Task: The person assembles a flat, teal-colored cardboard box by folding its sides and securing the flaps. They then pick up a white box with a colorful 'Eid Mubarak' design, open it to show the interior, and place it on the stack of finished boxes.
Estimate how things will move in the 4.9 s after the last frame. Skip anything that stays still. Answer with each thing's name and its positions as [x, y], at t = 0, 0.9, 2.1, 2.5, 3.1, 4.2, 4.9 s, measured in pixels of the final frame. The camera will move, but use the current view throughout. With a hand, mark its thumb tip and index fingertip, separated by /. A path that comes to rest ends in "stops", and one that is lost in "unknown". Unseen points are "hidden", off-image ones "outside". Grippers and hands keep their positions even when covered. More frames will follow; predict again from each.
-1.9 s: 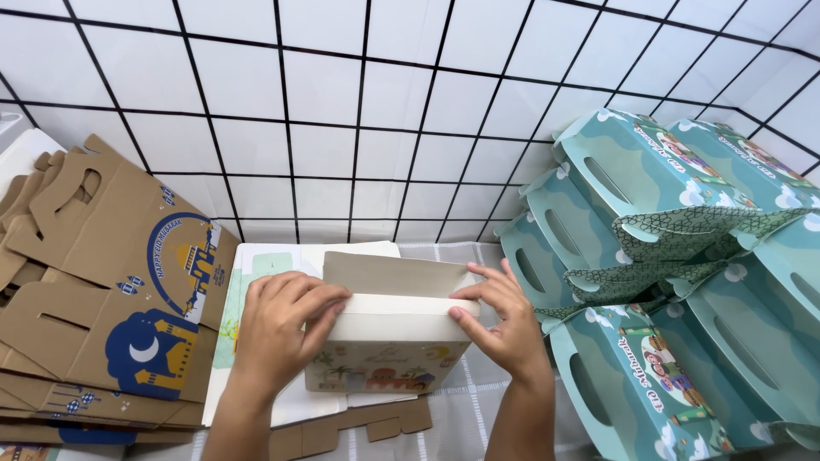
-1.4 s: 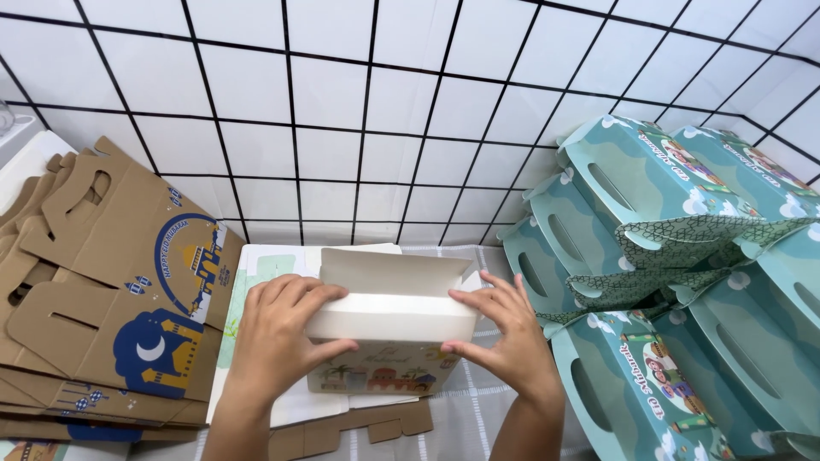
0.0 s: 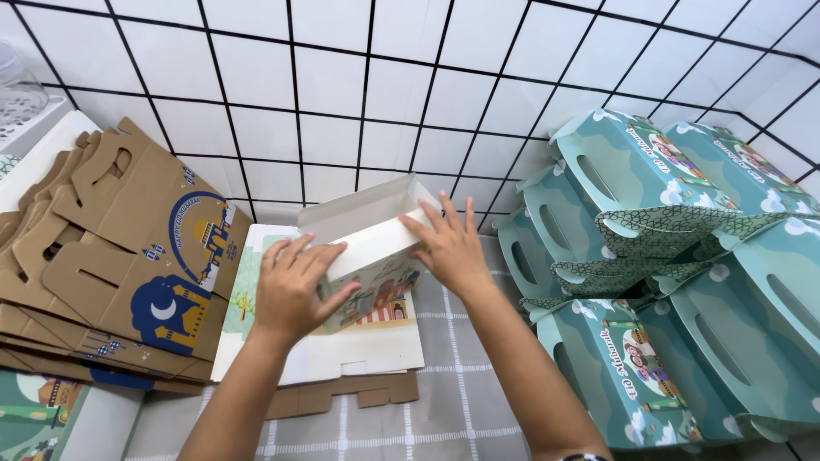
white and mint Eid Mubarak box: [369, 256] [375, 273] [373, 278] [372, 278] [372, 276] [373, 274] [365, 266]
left hand: [356, 283]/[346, 249] [356, 242]/[357, 207] [360, 243]/[366, 215] [354, 241]/[360, 227] [335, 264]/[302, 203] [351, 301]/[336, 244] [318, 283]/[312, 240]
right hand: [409, 253]/[399, 219] [413, 250]/[416, 237] [391, 243]/[389, 232] [392, 245]/[391, 240] [388, 243]/[396, 240] [399, 262]/[410, 256] [437, 249]/[457, 217]

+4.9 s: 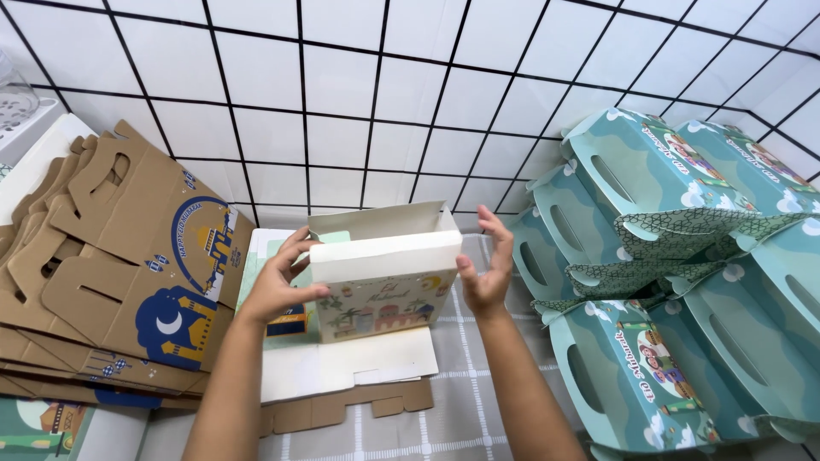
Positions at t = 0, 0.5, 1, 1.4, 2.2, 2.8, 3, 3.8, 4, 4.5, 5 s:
white and mint Eid Mubarak box: [382, 275] [378, 281] [384, 286] [384, 286] [387, 288] [393, 284] [398, 286] [416, 277] [418, 282] [418, 288] [418, 289]
left hand: [332, 293]/[324, 248] [322, 298]/[321, 261] [329, 302]/[332, 267] [328, 295]/[322, 255] [333, 302]/[331, 266] [348, 307]/[323, 228] [359, 312]/[338, 230] [409, 323]/[404, 311] [411, 326]/[406, 319] [410, 329]/[405, 286] [410, 330]/[409, 293]
right hand: [459, 258]/[477, 224] [468, 268]/[448, 240] [439, 260]/[454, 254] [476, 333]/[435, 247] [444, 287]/[434, 262] [453, 278]/[448, 257] [461, 278]/[447, 261] [438, 300]/[442, 275] [431, 305]/[428, 281] [432, 305]/[428, 292] [429, 307]/[426, 290]

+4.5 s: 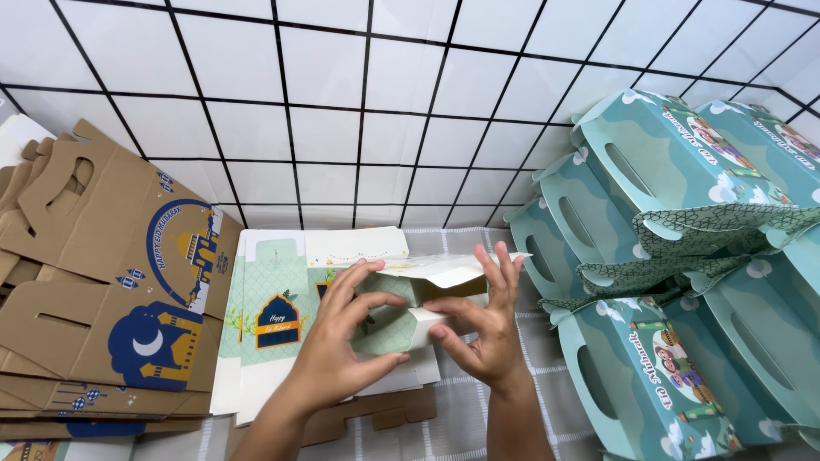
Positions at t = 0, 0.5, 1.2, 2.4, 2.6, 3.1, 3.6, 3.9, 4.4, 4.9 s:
white and mint Eid Mubarak box: [416, 307] [416, 308] [421, 320] [420, 314] [420, 314] [415, 310] [363, 298] [365, 301] [372, 306] [385, 315]
left hand: [409, 354]/[402, 307] [409, 355]/[406, 315] [407, 374]/[410, 334] [417, 370]/[405, 319] [415, 369]/[403, 312] [398, 358]/[410, 305] [268, 287]/[281, 245] [274, 283]/[290, 242] [282, 284]/[299, 244] [298, 286]/[319, 248]
right hand: [432, 327]/[428, 310] [429, 328]/[425, 308] [446, 328]/[450, 306] [448, 313]/[446, 304] [448, 312]/[444, 304] [431, 320]/[430, 303] [431, 354]/[481, 245] [421, 350]/[442, 285] [422, 350]/[443, 295] [427, 363]/[469, 279]

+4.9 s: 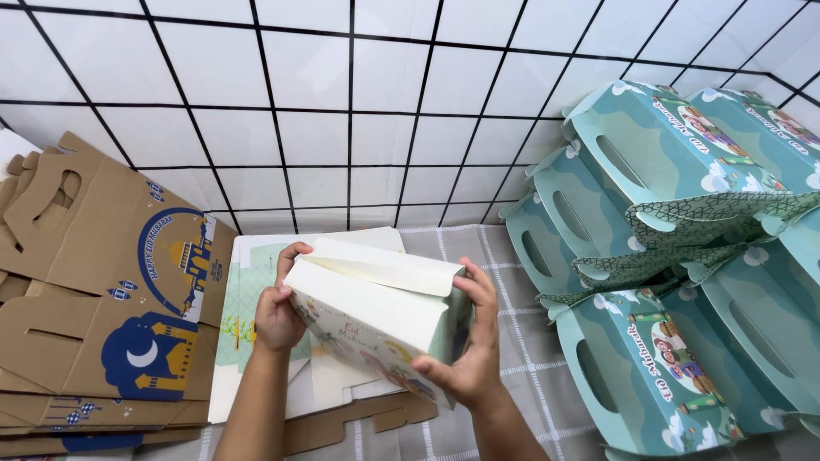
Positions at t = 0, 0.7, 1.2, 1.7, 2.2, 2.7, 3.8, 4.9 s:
left hand: [288, 291]/[308, 252] [288, 288]/[306, 251] [289, 290]/[306, 251] [294, 290]/[311, 252] [302, 294]/[319, 255] [307, 295]/[325, 257] [299, 282]/[314, 253] [300, 274]/[305, 261]
right hand: [415, 366]/[456, 279] [413, 338]/[433, 300] [415, 340]/[439, 297] [424, 333]/[439, 306] [453, 307]/[470, 291] [459, 314]/[453, 297] [414, 337]/[436, 296] [421, 329]/[429, 280]

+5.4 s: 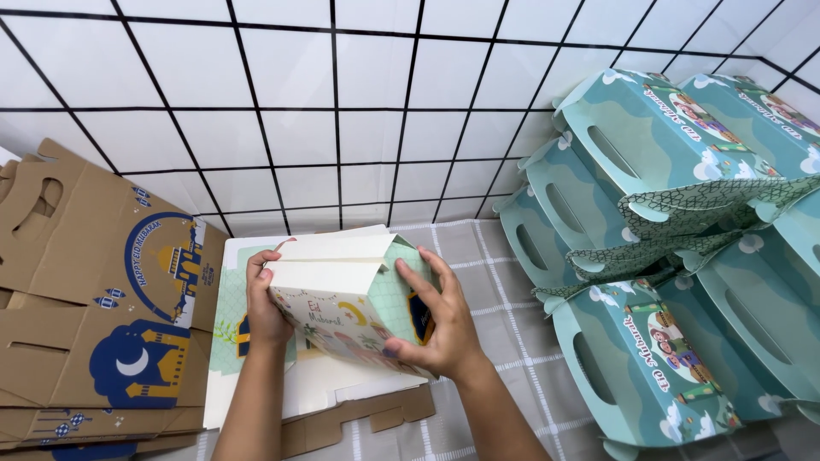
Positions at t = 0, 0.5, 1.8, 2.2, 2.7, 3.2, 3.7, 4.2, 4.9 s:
white and mint Eid Mubarak box: [352, 302] [351, 299] [367, 311] stops
left hand: [265, 268]/[275, 257] [264, 268]/[274, 255] [330, 310]/[347, 281] [330, 309]/[348, 283] [330, 305]/[349, 288] [330, 307]/[349, 288] [330, 308]/[350, 292] [335, 306]/[351, 288] [350, 313]/[362, 286]
right hand: [382, 352]/[400, 266] [386, 345]/[385, 280] [374, 368]/[374, 319] [375, 366]/[374, 319] [375, 369]/[375, 319] [374, 371]/[373, 322] [375, 368]/[377, 328] [381, 361]/[371, 328] [398, 364]/[388, 301]

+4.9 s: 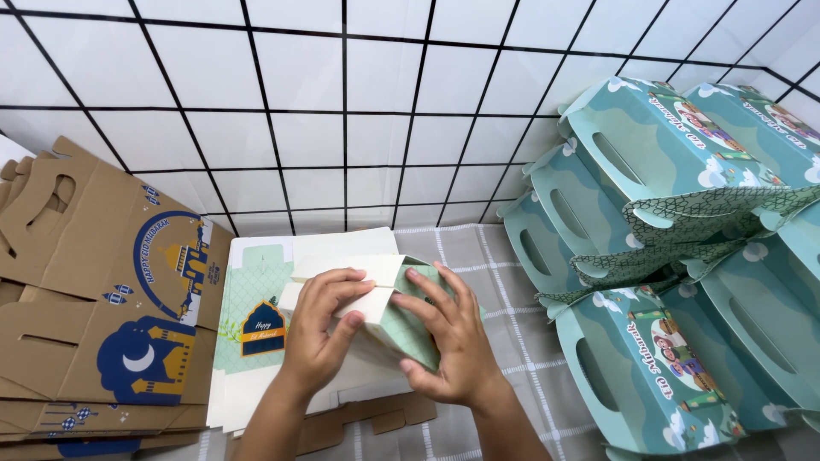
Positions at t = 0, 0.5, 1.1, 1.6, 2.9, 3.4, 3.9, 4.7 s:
white and mint Eid Mubarak box: [372, 310] [377, 313] [397, 304] [398, 277] [377, 319] [363, 292] [385, 294] [402, 278]
left hand: [358, 312]/[370, 286] [350, 314]/[366, 295] [373, 319]/[324, 244] [374, 330]/[317, 242] [301, 271]/[315, 253] [274, 262]/[291, 248] [313, 275]/[319, 268] [316, 275]/[326, 262]
right hand: [405, 364]/[395, 301] [388, 373]/[393, 296] [456, 333]/[499, 241] [464, 286]/[492, 230] [487, 287]/[473, 301] [435, 296]/[436, 271] [459, 273]/[450, 266] [497, 262]/[474, 264]

